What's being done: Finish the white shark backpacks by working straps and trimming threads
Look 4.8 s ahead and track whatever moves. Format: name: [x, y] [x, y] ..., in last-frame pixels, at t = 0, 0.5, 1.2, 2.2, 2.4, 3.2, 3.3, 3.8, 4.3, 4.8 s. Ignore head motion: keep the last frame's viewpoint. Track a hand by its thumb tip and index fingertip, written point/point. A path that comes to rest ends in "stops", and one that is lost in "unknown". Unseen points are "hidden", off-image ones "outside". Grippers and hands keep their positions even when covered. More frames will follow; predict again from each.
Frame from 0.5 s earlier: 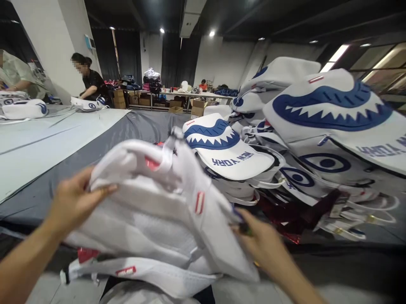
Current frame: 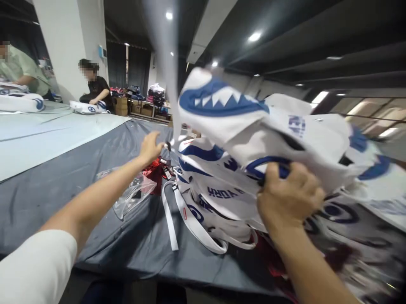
white shark backpack: [266, 135] [224, 151] [233, 156] stops
green thread snips: hidden hidden hidden hidden hidden [226, 250] [236, 254] [251, 269] [235, 275] [251, 262]
bunch of shiny red hang tags: [154, 174] [155, 173] [147, 215] [157, 214] [149, 211] [143, 205] stops
red and black hang tag set: hidden hidden hidden hidden hidden [202, 239] [208, 241] [217, 265] [207, 278] [181, 232]
left hand: [164, 141]/[160, 132] [158, 158]/[157, 159] [163, 193]/[158, 196] [150, 197]/[149, 195] [146, 192]/[145, 192] [192, 238]/[195, 236] [198, 243]/[202, 242] [220, 260]/[215, 261] [212, 251]/[206, 248] [184, 225]/[191, 220]
right hand: [269, 176]/[266, 163] [227, 197]/[228, 186] [180, 230]/[176, 224] [158, 206]/[156, 206] [163, 203]/[161, 204] [213, 234]/[210, 233] [221, 237]/[219, 236] [233, 247]/[229, 247] [223, 251]/[220, 247] [239, 250]/[235, 239]

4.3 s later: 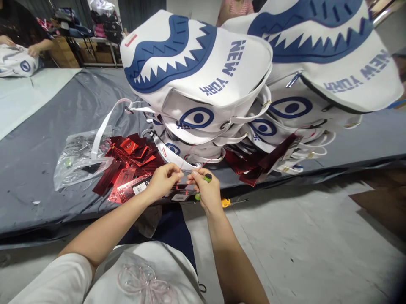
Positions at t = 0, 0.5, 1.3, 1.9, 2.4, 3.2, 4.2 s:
green thread snips: [204, 184] [220, 172] [200, 169] [206, 163] [201, 162] [199, 162] [198, 163]
red and black hang tag set: [182, 193] [157, 170] [160, 178] [176, 174] [180, 171] stops
left hand: [184, 174]/[180, 174] [159, 164]/[166, 158] [172, 159]/[179, 157] [180, 169]/[186, 159] [183, 162]/[185, 161] [187, 164]/[188, 164] [187, 165]/[188, 165]
right hand: [193, 171]/[193, 170] [210, 167]/[209, 161] [191, 162]/[189, 160] [201, 157]/[199, 156] [192, 155]/[194, 157] [192, 161]/[190, 164] [191, 163]/[190, 165]

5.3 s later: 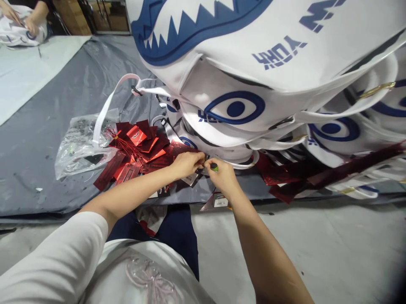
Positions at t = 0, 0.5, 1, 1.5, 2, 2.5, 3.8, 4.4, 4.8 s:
green thread snips: [214, 167] [212, 166] [213, 165] [218, 165] [216, 165] [214, 166] [219, 168] [222, 178] [241, 194]
red and black hang tag set: [191, 177] [196, 176] [203, 176] [209, 176] [205, 178] [206, 177] [210, 178] [222, 202] [237, 231]
left hand: [200, 165]/[202, 165] [198, 164]/[200, 164] [199, 163]/[204, 165] [202, 163]/[207, 164] [201, 162]/[204, 163] [200, 162]/[201, 165] [203, 161]/[206, 161] [220, 164]/[217, 156] [233, 200]/[229, 193]
right hand: [208, 165]/[205, 167] [207, 165]/[203, 167] [208, 163]/[204, 165] [212, 163]/[208, 165] [209, 161]/[205, 163] [208, 163]/[204, 165] [214, 163]/[212, 159] [217, 173]/[217, 168] [241, 171]/[231, 168]

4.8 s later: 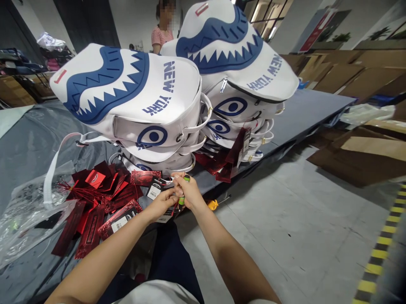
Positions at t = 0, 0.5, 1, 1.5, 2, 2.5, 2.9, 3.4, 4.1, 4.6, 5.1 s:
green thread snips: [184, 191] [191, 181] [178, 155] [180, 153] [175, 157] [175, 160] [177, 158] [179, 154] [185, 174] [183, 172] [179, 171]
red and black hang tag set: [165, 215] [154, 214] [156, 193] stops
red and black hang tag set: hidden hidden hidden hidden hidden hidden hidden hidden [161, 170] [158, 174] [159, 182]
left hand: [182, 198]/[183, 195] [173, 191]/[174, 188] [147, 162]/[153, 155] [151, 158]/[153, 158] [155, 162]/[158, 161] [164, 159]/[166, 167] [161, 162]/[165, 165] [161, 161]/[164, 162] [158, 164]/[162, 157] [160, 163]/[158, 165] [168, 166]/[169, 165]
right hand: [175, 174]/[173, 175] [182, 165]/[181, 163] [177, 156]/[173, 148] [175, 156]/[171, 155] [177, 158]/[173, 155] [177, 161]/[175, 155] [176, 162]/[173, 155] [177, 158]/[175, 153] [168, 164]/[175, 165] [170, 160]/[173, 163] [169, 159]/[174, 160]

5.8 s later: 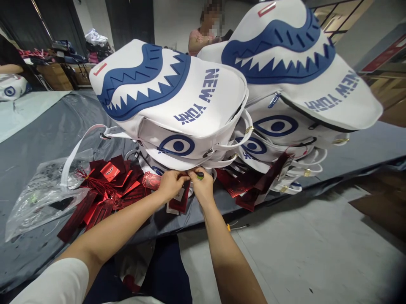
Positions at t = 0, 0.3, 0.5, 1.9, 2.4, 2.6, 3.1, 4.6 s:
left hand: [186, 177]/[188, 179] [186, 177]/[188, 177] [184, 178]/[191, 176] [181, 176]/[187, 175] [182, 176]/[187, 176] [183, 176]/[187, 176] [183, 176]/[186, 175] [176, 180]/[179, 175]

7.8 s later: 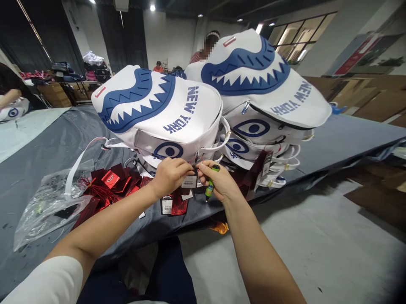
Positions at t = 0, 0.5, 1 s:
green thread snips: [211, 184] [208, 182] [205, 176]

